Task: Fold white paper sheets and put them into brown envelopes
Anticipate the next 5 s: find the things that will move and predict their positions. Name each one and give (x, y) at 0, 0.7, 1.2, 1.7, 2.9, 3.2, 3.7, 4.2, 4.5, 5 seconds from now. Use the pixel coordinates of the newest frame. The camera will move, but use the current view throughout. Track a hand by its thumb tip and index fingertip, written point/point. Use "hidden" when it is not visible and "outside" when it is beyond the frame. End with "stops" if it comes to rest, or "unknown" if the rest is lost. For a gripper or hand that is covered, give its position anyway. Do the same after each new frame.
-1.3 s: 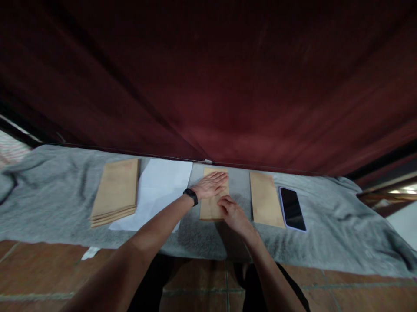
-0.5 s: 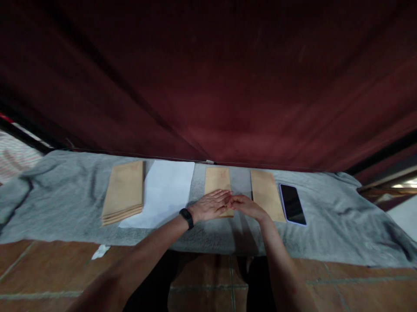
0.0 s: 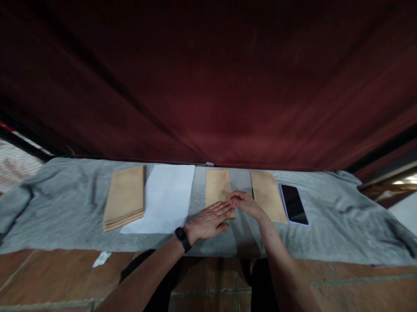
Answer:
left hand: (228, 227)/(235, 212) (220, 227)/(225, 229) (219, 196)/(220, 183) (218, 201)/(220, 189) (212, 242)/(219, 213) (208, 246)/(220, 222) (216, 224)/(219, 206) (213, 229)/(221, 213) (213, 225)/(220, 211) (209, 222)/(216, 207)
right hand: (233, 201)/(228, 202) (225, 194)/(219, 186) (222, 195)/(223, 184) (222, 203)/(222, 190) (221, 237)/(217, 214) (224, 244)/(214, 221) (224, 222)/(222, 204) (223, 230)/(218, 214) (223, 227)/(217, 213) (205, 251)/(210, 227)

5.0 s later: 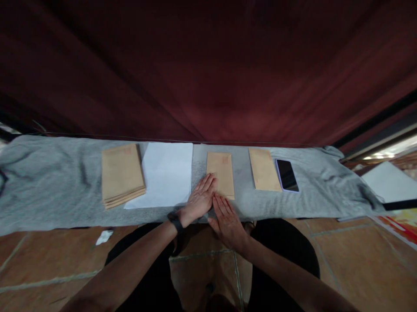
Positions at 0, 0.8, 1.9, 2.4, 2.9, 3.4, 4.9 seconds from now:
left hand: (211, 194)/(217, 181) (219, 218)/(218, 197) (223, 215)/(225, 198) (213, 211)/(219, 194) (212, 211)/(214, 193) (213, 204)/(215, 187) (214, 216)/(218, 198)
right hand: (210, 217)/(213, 198) (219, 215)/(218, 197) (226, 208)/(229, 193) (212, 213)/(217, 195) (216, 213)/(223, 195) (223, 211)/(228, 194) (215, 212)/(217, 196)

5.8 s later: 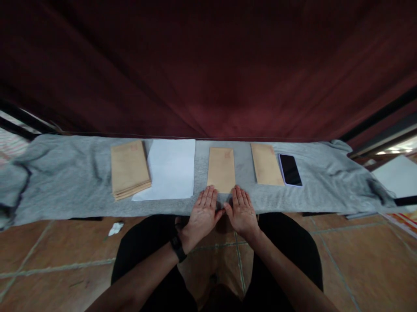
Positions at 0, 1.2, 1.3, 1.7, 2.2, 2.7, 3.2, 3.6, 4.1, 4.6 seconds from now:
brown paper envelope: (221, 170) (221, 170) (222, 170) (222, 169) (222, 167) (239, 152) (224, 168) stops
left hand: (220, 210)/(217, 192) (217, 205)/(214, 190) (217, 204)/(213, 190) (212, 199)/(212, 189) (213, 187)/(207, 173) (218, 180)/(212, 168) (217, 185)/(213, 171) (212, 187)/(213, 177) (236, 169)/(238, 161) (228, 159)/(230, 151)
right hand: (225, 205)/(233, 189) (224, 206)/(230, 190) (224, 206)/(231, 190) (226, 203)/(231, 190) (226, 197)/(229, 188) (240, 178)/(233, 180) (227, 189)/(221, 194) (230, 193)/(225, 191) (232, 194)/(225, 192) (233, 195)/(225, 190)

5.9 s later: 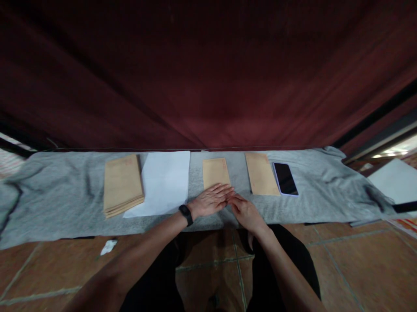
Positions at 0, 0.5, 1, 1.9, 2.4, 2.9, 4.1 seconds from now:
left hand: (226, 204)/(235, 194) (226, 215)/(236, 203) (222, 200)/(230, 195) (223, 174)/(226, 166) (221, 169)/(217, 161) (221, 180)/(219, 169) (220, 201)/(228, 192)

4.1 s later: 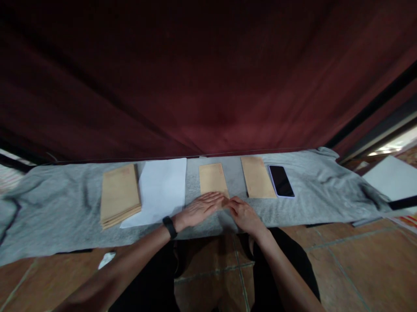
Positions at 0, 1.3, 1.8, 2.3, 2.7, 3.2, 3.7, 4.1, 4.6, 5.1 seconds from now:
left hand: (217, 206)/(225, 197) (224, 205)/(230, 194) (226, 216)/(230, 200) (226, 226)/(228, 209) (226, 229)/(228, 208) stops
right hand: (231, 208)/(225, 210) (231, 209)/(224, 209) (231, 208)/(225, 210) (224, 207)/(218, 202) (219, 198)/(215, 190) (216, 177)/(216, 169) (204, 196)/(198, 189) (206, 180)/(203, 173) (212, 180)/(213, 170) (220, 195)/(218, 183)

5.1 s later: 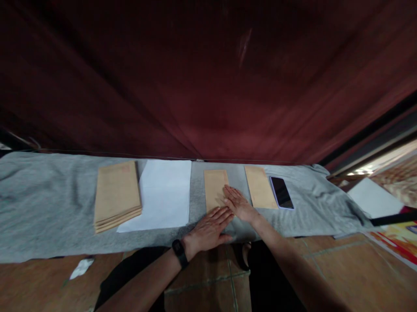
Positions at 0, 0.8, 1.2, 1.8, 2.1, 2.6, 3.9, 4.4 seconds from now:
brown paper envelope: (218, 192) (219, 193) (219, 191) (207, 183) (218, 180) (219, 189) stops
left hand: (233, 239)/(235, 217) (230, 235)/(234, 221) (225, 221)/(227, 214) (219, 195)/(216, 193) (224, 199)/(223, 199) (218, 207)/(210, 205) (215, 217)/(218, 212) (228, 239)/(224, 213)
right hand: (225, 202)/(223, 190) (239, 213)/(234, 210) (236, 211)/(236, 214) (231, 204)/(224, 207) (230, 204)/(228, 204) (230, 208)/(229, 205) (223, 227)/(218, 212) (225, 227)/(220, 213)

